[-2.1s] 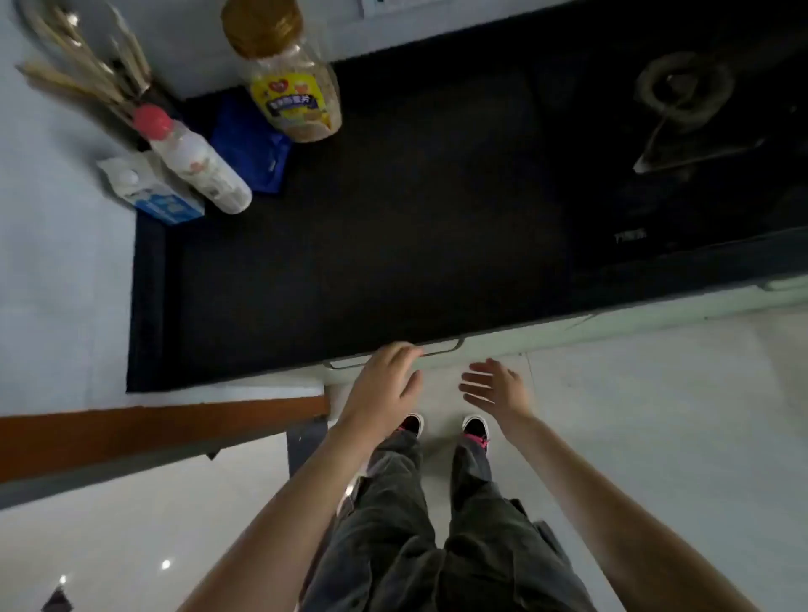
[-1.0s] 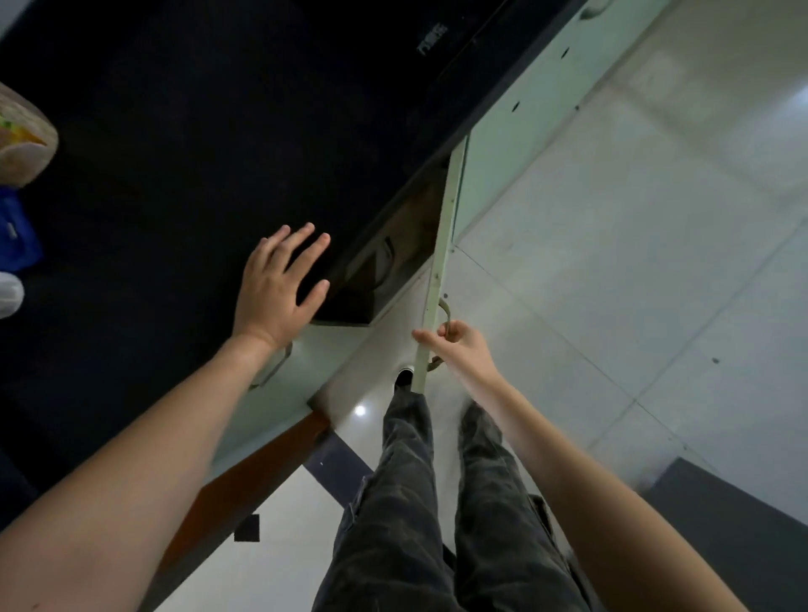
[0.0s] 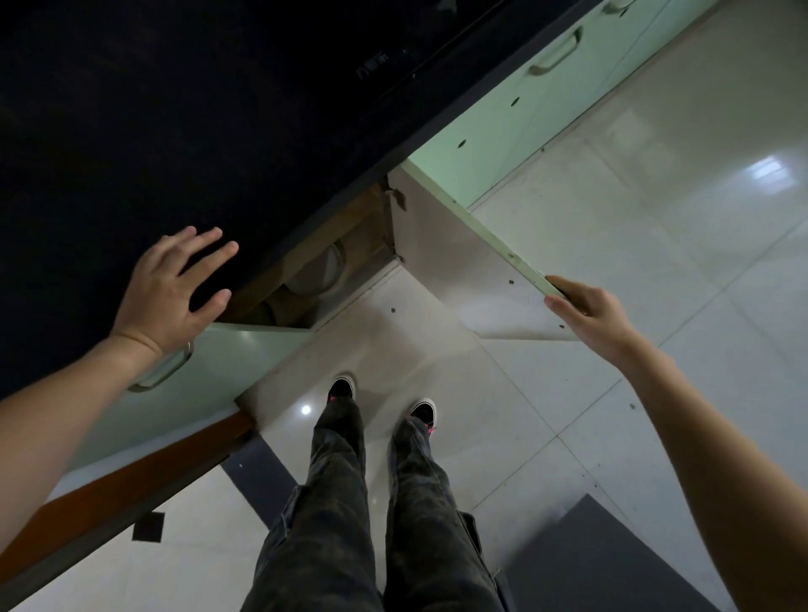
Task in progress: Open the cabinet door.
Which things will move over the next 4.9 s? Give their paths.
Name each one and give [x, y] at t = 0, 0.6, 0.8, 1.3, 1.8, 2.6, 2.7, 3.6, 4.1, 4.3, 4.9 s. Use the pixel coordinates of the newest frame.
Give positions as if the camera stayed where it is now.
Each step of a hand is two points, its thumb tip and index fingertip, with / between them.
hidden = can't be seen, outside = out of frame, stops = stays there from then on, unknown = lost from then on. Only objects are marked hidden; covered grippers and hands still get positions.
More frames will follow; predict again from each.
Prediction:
light green cabinet door: [473, 265] [433, 283] stops
light green cabinet door: [189, 385] [189, 385] [189, 385] [189, 385] [159, 402] [160, 467] [160, 471] [187, 476] [193, 470] [163, 493] [163, 493]
left hand: [226, 284]/[229, 243] [221, 286]/[221, 244] [136, 334]/[128, 303] [122, 388]/[173, 366] [142, 391]/[169, 381] [172, 553]/[175, 561] [169, 573]/[164, 578] outside outside outside [276, 458]/[272, 451]
right hand: [548, 300]/[539, 286] [405, 288]/[408, 246] [232, 318]/[223, 277] [101, 336]/[63, 316] [102, 337]/[65, 316] [107, 352]/[67, 331] [107, 351]/[67, 330] [101, 353]/[69, 327] [89, 365]/[57, 341] [76, 417]/[58, 382] [322, 379]/[315, 375]

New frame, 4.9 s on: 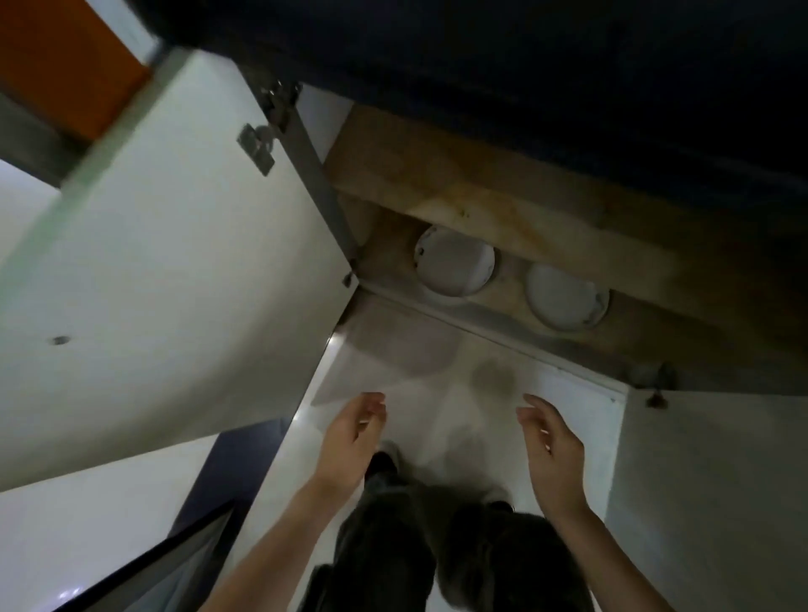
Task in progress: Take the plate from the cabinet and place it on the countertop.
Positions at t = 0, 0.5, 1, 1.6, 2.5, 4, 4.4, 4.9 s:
white plate with colorful cartoon rim: [454, 259] [454, 259] [450, 276] [473, 462] hidden hidden hidden hidden
left hand: [383, 411]/[387, 399] [421, 288]/[419, 283] [418, 292]/[420, 275] [369, 534]/[377, 458] unknown
right hand: [524, 418]/[518, 401] [494, 300]/[495, 286] [474, 302]/[470, 287] [572, 562]/[553, 491] unknown

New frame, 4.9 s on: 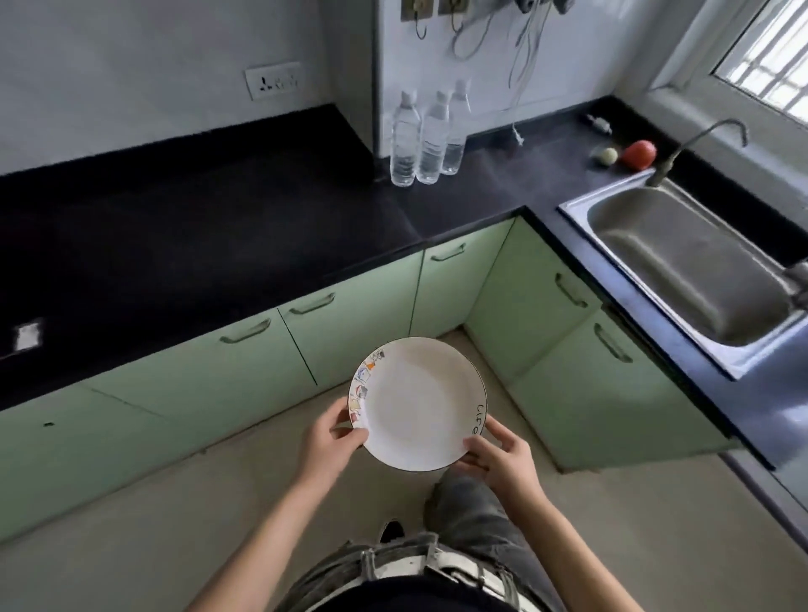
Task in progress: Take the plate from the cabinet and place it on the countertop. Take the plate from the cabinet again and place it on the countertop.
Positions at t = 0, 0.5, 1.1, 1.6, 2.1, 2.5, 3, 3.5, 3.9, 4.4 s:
white plate with colorful cartoon rim: [417, 404] [380, 281] [320, 202] [314, 178] [312, 168] [313, 169] [309, 163] [309, 163] hidden hidden
left hand: [366, 438]/[372, 406] [361, 289]/[353, 268] [290, 189]/[285, 171] [288, 164]/[277, 152] [287, 154]/[276, 144] [287, 154]/[275, 147] [269, 172]/[273, 166] [352, 398]/[349, 390] [440, 560]/[431, 550] outside
right hand: [464, 446]/[463, 413] [429, 262]/[414, 251] [352, 179]/[346, 170] [339, 156]/[339, 150] [338, 150]/[337, 145] [338, 149]/[335, 146] [330, 155]/[320, 158] [321, 292]/[327, 301] [271, 430]/[282, 439] [85, 590]/[104, 601]

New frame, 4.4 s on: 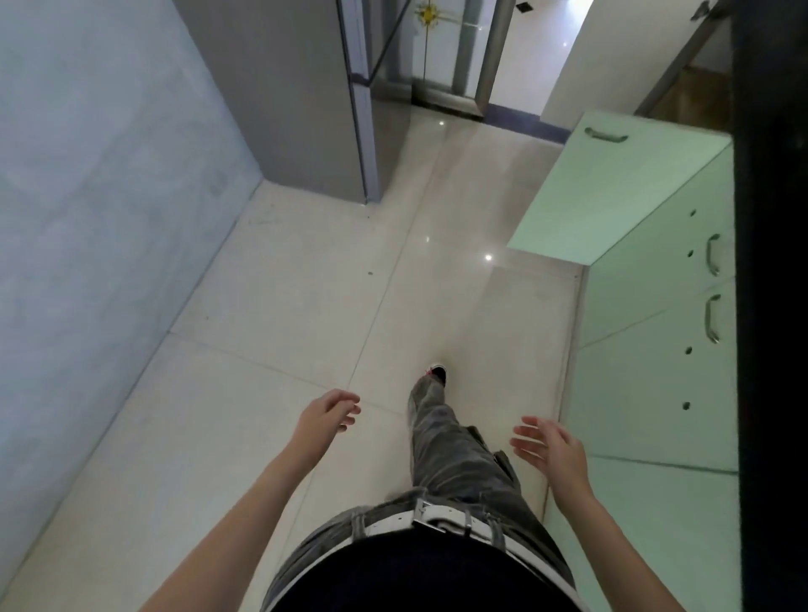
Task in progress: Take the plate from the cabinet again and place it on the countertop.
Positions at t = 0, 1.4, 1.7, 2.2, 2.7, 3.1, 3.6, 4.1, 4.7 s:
white plate with yellow-brown cartoon rim: hidden [642, 216] [642, 216] [642, 216] [642, 216] [642, 216] [638, 216] [616, 173] outside
left hand: [348, 407]/[360, 406] outside outside outside [646, 36]/[648, 35] [624, 159]/[625, 158] [633, 207]/[638, 210] [606, 167]/[613, 170] outside
right hand: [539, 424]/[520, 425] [567, 33]/[554, 37] outside outside [643, 76]/[643, 76] [619, 193]/[619, 194] [625, 229]/[629, 234] [599, 185]/[604, 189] [636, 3]/[646, 16]

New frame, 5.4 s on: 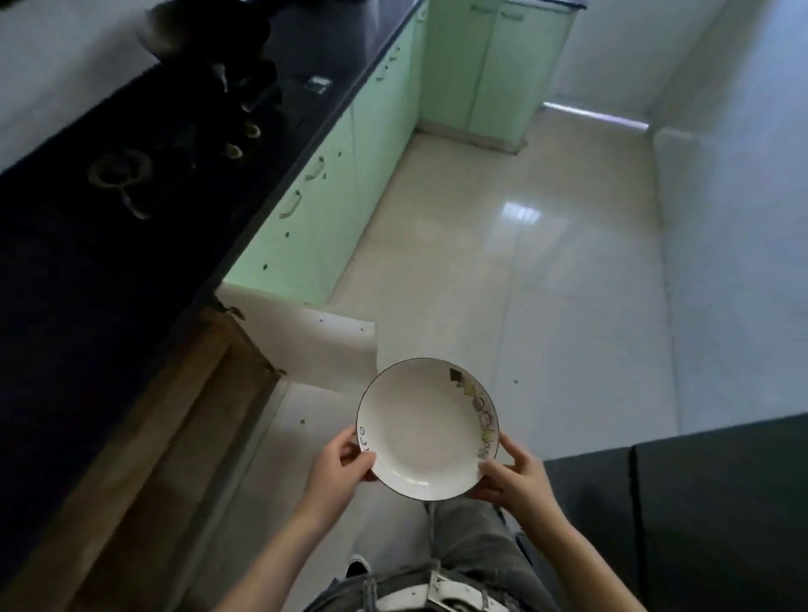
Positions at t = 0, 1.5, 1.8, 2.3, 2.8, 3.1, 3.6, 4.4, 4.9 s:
white plate with yellow-brown cartoon rim: [427, 429] [565, 75] [542, 32] outside outside outside outside [288, 9] [287, 11]
left hand: [372, 460]/[379, 433] [538, 80]/[547, 74] [523, 38]/[527, 30] [457, 4]/outside outside outside outside [291, 12]/[280, 16] [300, 7]/[294, 13]
right hand: [475, 471]/[480, 429] [585, 97]/[586, 86] [565, 48]/[560, 40] [492, 6]/[485, 3] outside outside outside outside outside

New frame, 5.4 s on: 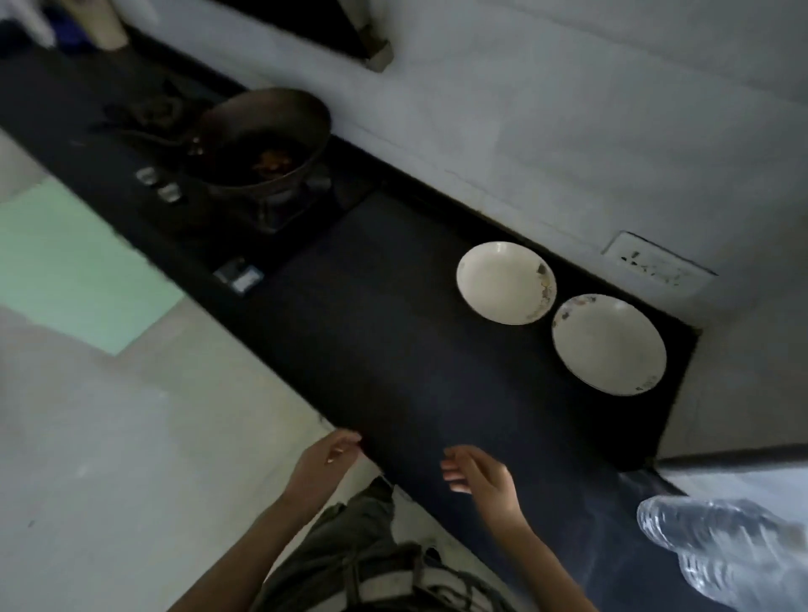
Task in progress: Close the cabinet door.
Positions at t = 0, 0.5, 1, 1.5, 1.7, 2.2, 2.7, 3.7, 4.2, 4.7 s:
left hand: [356, 453]/[364, 446] outside outside outside outside outside outside outside outside outside
right hand: [460, 456]/[446, 459] [335, 556]/[328, 574] [164, 585]/[157, 607] [75, 480]/[72, 496] [1, 433]/outside outside outside outside outside outside

